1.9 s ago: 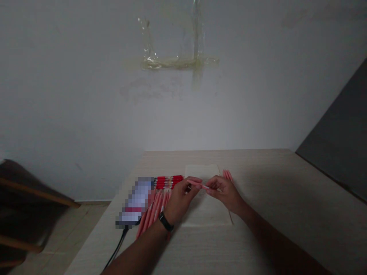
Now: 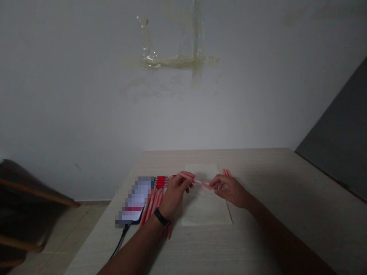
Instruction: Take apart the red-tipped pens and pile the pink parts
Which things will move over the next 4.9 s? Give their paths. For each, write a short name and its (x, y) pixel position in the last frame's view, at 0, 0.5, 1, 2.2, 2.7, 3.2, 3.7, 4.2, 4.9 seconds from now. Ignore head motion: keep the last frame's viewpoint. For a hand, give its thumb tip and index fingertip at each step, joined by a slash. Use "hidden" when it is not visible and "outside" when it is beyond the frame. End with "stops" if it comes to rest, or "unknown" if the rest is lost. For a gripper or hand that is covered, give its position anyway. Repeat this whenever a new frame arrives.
pink pen: (198, 182) (207, 191) (217, 183) (238, 183) (236, 178) (236, 178) (237, 180) (239, 183) (238, 183)
left hand: (194, 178)/(195, 179) (202, 188)/(202, 189) (203, 191)/(204, 187) (203, 195)/(204, 190) stops
right hand: (213, 191)/(211, 189) (208, 197)/(207, 194) (218, 188)/(218, 186) (240, 182)/(241, 184) (230, 185)/(238, 184) (229, 187)/(237, 185) (234, 183)/(240, 184) (241, 183)/(243, 186) (240, 185)/(243, 187)

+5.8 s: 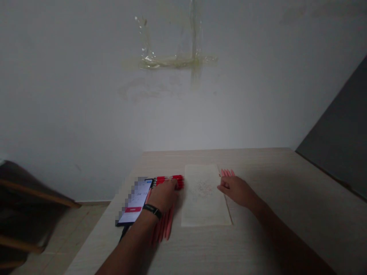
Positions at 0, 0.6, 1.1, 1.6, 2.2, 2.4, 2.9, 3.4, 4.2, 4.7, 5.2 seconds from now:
pink pen with red tip: (170, 222) (172, 222) (180, 214) (200, 187) (208, 186) (209, 188) (194, 184) (198, 180) (199, 181) (194, 181) (204, 188)
left hand: (174, 193)/(176, 191) (176, 192)/(179, 192) (178, 192)/(182, 191) (187, 180)/(186, 180) (200, 194)/(201, 196) (203, 200)/(202, 201) (201, 189)/(200, 191) (195, 181)/(192, 177) (197, 185)/(195, 182) (195, 181)/(197, 180) (201, 192)/(204, 188)
right hand: (220, 186)/(225, 190) (216, 189)/(221, 193) (217, 190)/(222, 194) (212, 191)/(216, 196) (215, 181)/(217, 184) (214, 182)/(215, 185) (207, 197)/(206, 195) (213, 185)/(214, 187) (218, 179)/(219, 182) (210, 190)/(209, 192) (212, 185)/(213, 193)

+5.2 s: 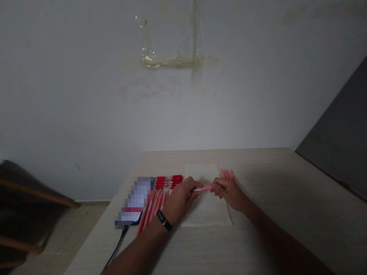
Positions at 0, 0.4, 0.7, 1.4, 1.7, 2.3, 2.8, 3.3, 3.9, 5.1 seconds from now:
pink pen with red tip: (204, 189) (203, 190) (203, 188) (203, 190) (201, 192) (201, 190) (200, 191) (194, 187) (189, 186) hidden
white pen refill: hidden hidden hidden hidden hidden hidden hidden (203, 188) (206, 185) (203, 198)
left hand: (201, 192)/(204, 189) (199, 191)/(202, 193) (200, 190)/(202, 189) (200, 191)/(202, 189) (200, 193)/(202, 189) (200, 192)/(201, 191) (199, 193)/(201, 193) (195, 188)/(195, 189) (193, 189)/(194, 184) (202, 201)/(206, 201)
right hand: (213, 185)/(213, 193) (211, 188)/(213, 194) (210, 190)/(209, 186) (211, 191)/(211, 188) (209, 189)/(209, 193) (214, 193)/(210, 191) (209, 195)/(203, 193) (215, 194)/(207, 191) (218, 190)/(212, 188) (211, 195)/(206, 196)

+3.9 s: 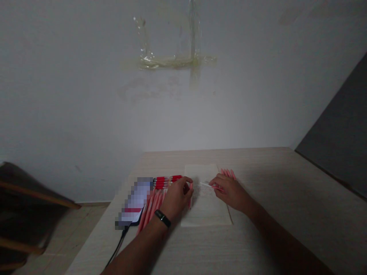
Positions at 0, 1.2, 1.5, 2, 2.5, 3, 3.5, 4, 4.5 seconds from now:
pink pen with red tip: (189, 186) hidden hidden hidden hidden hidden hidden hidden (192, 206)
pink pen barrel half: (214, 187) (207, 195) (210, 190) (219, 179) (213, 183) stops
white pen refill: (205, 185) (203, 198) (204, 194) (203, 188) stops
left hand: (192, 189)/(193, 184) (201, 201)/(206, 201) (198, 199)/(201, 201) (195, 196)/(197, 199) (194, 197)/(196, 198) (194, 197)/(196, 199) (193, 196)/(195, 199) stops
right hand: (218, 190)/(211, 188) (211, 195)/(206, 196) (214, 190)/(209, 191) (220, 180)/(215, 180) (215, 185)/(210, 184) (216, 186)/(212, 183) (215, 186)/(211, 184) (214, 187)/(215, 187) (218, 189)/(218, 189)

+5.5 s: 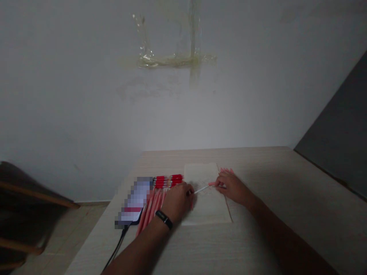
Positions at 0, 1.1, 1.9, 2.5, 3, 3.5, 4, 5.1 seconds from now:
pink pen with red tip: hidden hidden (192, 198) (192, 194) (192, 194) (193, 194) (201, 191) (200, 188)
white pen refill: (201, 189) (201, 189) (206, 192) (207, 193) stops
left hand: (191, 196)/(193, 197) (191, 196)/(193, 197) (193, 197)/(196, 189) (194, 197)/(193, 185) (193, 198)/(193, 185) (196, 191)/(194, 185) (197, 196)/(200, 192) (198, 192)/(203, 189)
right hand: (218, 188)/(218, 188) (218, 187)/(219, 188) (217, 192)/(215, 193) (218, 194)/(215, 193) (218, 190)/(217, 191) (217, 187)/(218, 189) (207, 190)/(206, 186) (206, 189)/(208, 187)

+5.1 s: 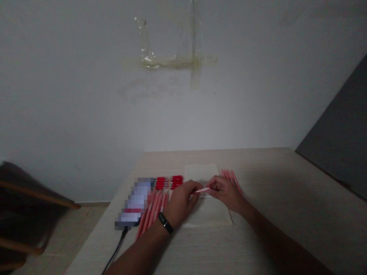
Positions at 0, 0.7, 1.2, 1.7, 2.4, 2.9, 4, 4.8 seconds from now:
left hand: (198, 194)/(203, 191) (198, 192)/(201, 190) (197, 194)/(200, 192) (197, 193)/(198, 189) (197, 195)/(199, 189) (197, 195)/(199, 192) (198, 191)/(199, 185) (194, 192)/(195, 191)
right hand: (207, 191)/(208, 189) (206, 196)/(207, 191) (207, 191)/(209, 190) (211, 187)/(213, 188) (209, 193)/(211, 193) (212, 185)/(214, 188) (204, 197)/(205, 193) (207, 190)/(210, 191)

